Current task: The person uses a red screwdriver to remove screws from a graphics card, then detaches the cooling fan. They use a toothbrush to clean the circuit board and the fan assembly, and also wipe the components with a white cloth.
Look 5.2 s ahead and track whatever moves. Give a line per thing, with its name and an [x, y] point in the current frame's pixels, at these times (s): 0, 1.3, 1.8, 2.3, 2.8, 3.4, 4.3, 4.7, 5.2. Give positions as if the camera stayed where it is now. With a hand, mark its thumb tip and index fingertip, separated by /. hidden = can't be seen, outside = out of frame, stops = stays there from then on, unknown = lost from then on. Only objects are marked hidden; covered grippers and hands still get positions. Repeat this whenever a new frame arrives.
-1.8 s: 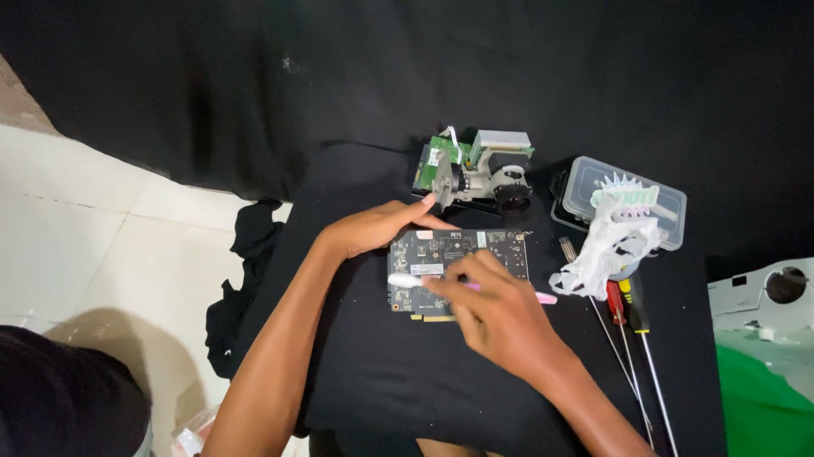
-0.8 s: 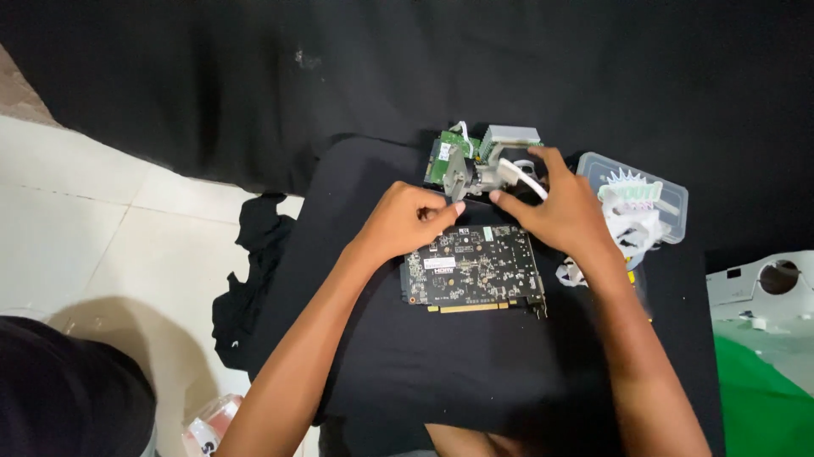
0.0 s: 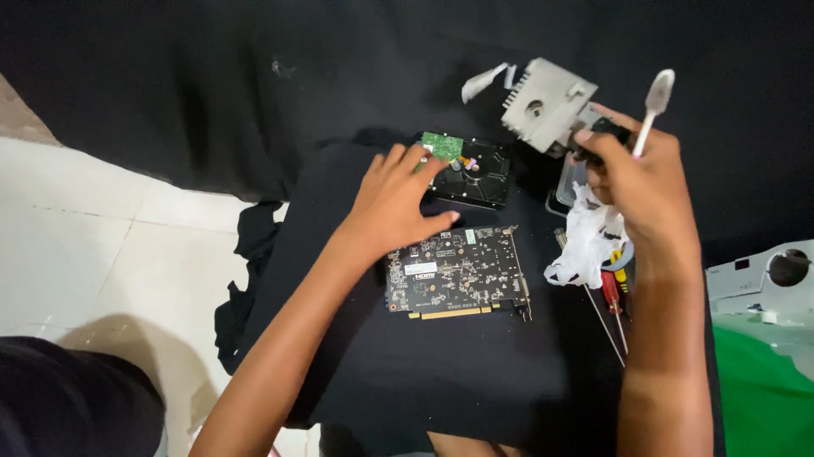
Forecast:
white and pink toothbrush: [644, 132] [710, 122] [715, 120] [692, 120] [547, 145] [490, 191] [597, 239] [615, 247] [615, 227]
black graphics card: [455, 272] [455, 272] [455, 272] [467, 182] [443, 182] stops
projector lens assembly with heatsink: [557, 112] [606, 84] [609, 77] [594, 81] [485, 128] [459, 165] stops
hard disk drive: [463, 170] [482, 382] [471, 377] [471, 377] [471, 377] [478, 373] [516, 257] [515, 259] [508, 259]
left hand: [453, 218]/[446, 164] [473, 436]/[470, 327] [475, 342]/[476, 244] [466, 230]/[457, 141] [455, 219]/[408, 121] [454, 423]/[465, 327] [503, 305]/[497, 220] [427, 210]/[466, 203] [440, 217]/[472, 221]
right hand: [581, 136]/[586, 107] [632, 119]/[621, 97] [634, 118]/[626, 103] [617, 117]/[615, 86] [511, 150]/[520, 119] [472, 200]/[500, 142] [555, 240]/[549, 212] [572, 241]/[568, 212] [578, 261]/[593, 230]

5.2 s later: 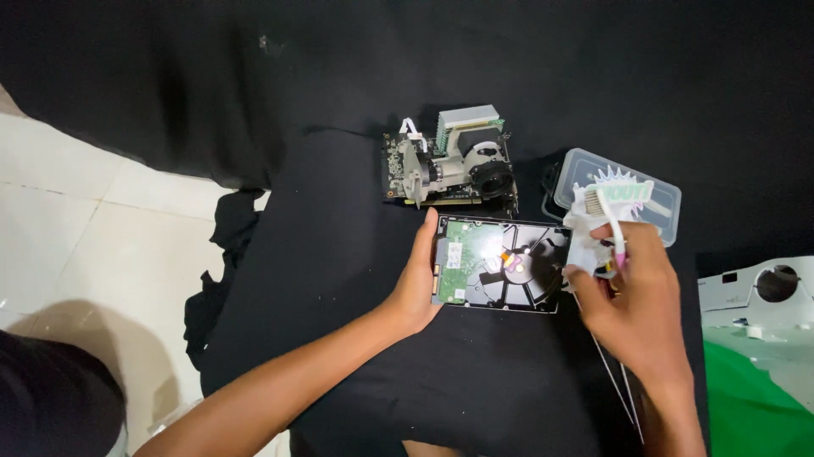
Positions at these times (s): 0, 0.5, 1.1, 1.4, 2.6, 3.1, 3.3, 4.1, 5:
white and pink toothbrush: [617, 236] [518, 258] [523, 260] [523, 281] [567, 304] [544, 324] [542, 326] [542, 329] [532, 316]
left hand: [433, 215]/[466, 221] [442, 219]/[482, 251] [441, 219]/[465, 230] [439, 216]/[487, 221] [441, 215]/[495, 223] [445, 220]/[491, 227] [441, 222]/[481, 234] [442, 217]/[495, 224] [443, 220]/[486, 239]
right hand: [576, 270]/[594, 237] [522, 273]/[505, 258] [523, 278]/[511, 268] [518, 290]/[506, 276] [531, 314]/[515, 277] [508, 317]/[499, 268] [506, 320]/[499, 272] [509, 320]/[511, 296] [505, 322]/[500, 266]

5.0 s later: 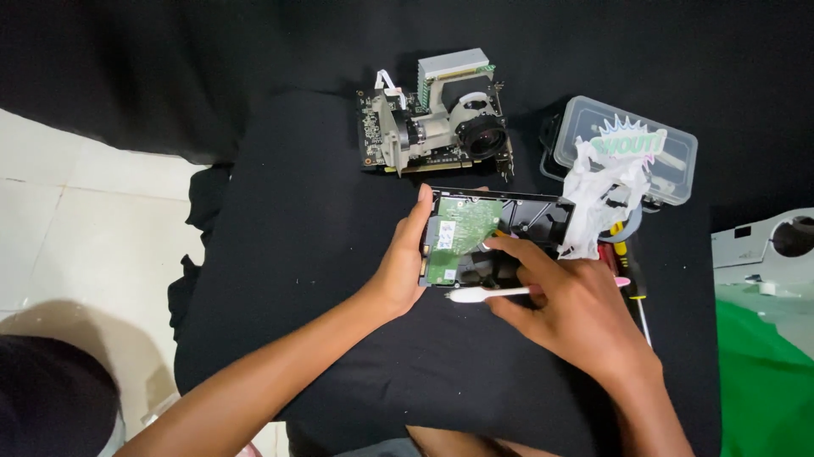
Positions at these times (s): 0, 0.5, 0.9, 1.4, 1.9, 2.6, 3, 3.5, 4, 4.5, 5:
white and pink toothbrush: [529, 291] [528, 289] [528, 278] [528, 286] [529, 278] [562, 241] [568, 254] [598, 244] [565, 253] stops
left hand: [426, 189]/[478, 207] [424, 191]/[477, 202] [424, 191]/[477, 206] [423, 192]/[475, 198] [421, 185]/[478, 190] [424, 187]/[481, 193] [424, 187]/[475, 194] [424, 190]/[466, 201] [435, 198]/[463, 235] [434, 200]/[469, 248] [435, 202]/[478, 241]
right hand: [500, 298]/[493, 237] [491, 295]/[495, 242] [479, 295]/[502, 243] [479, 292]/[493, 241] [479, 288]/[493, 230] [559, 244]/[551, 242] [557, 269]/[547, 264] [571, 250]/[572, 255] [511, 254]/[560, 289] [515, 256]/[547, 289] [528, 258]/[549, 287]

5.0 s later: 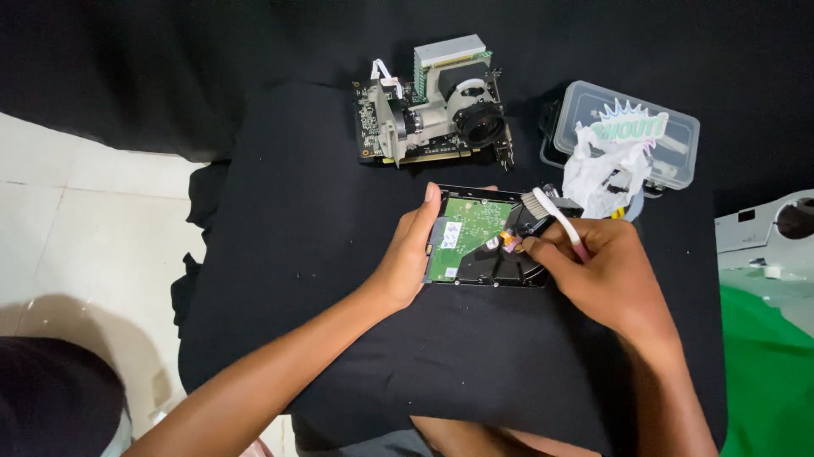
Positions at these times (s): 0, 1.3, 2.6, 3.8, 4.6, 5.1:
white and pink toothbrush: [572, 236] [485, 286] [489, 263] [531, 245] [545, 221] [514, 271]
hard disk drive: [496, 236] [498, 230] [498, 227] [510, 246] [502, 250] [507, 240]
left hand: [434, 190]/[478, 229] [432, 182]/[450, 193] [425, 174]/[491, 172] [500, 312]/[476, 173] [488, 313]/[490, 187] [453, 203]/[503, 187]
right hand: [529, 245]/[551, 274] [488, 286]/[476, 278] [500, 277]/[476, 260] [547, 273]/[515, 240] [564, 258]/[525, 228] [517, 271]/[495, 262]

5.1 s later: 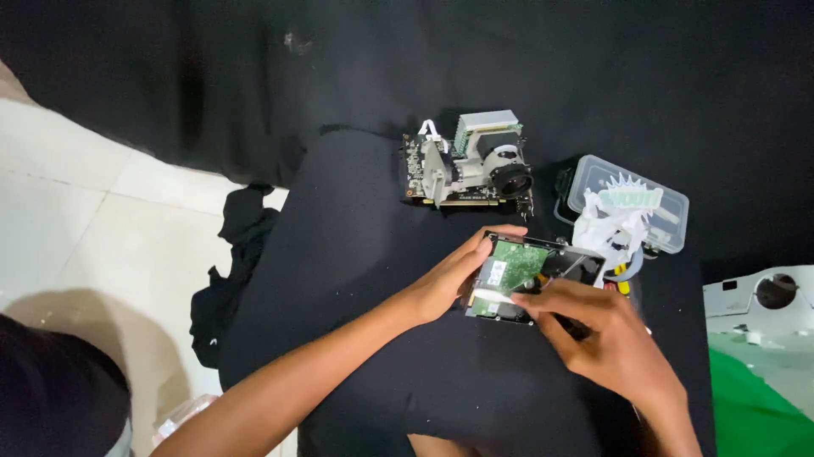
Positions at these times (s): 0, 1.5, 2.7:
white and pink toothbrush: [534, 305] [631, 269] [587, 270]
hard disk drive: [529, 278] [535, 271] [505, 267]
left hand: [489, 241]/[526, 234] [494, 289]/[487, 199] [458, 213]/[492, 209]
right hand: [537, 304]/[518, 295] [591, 279]/[592, 254] [578, 271]/[582, 252]

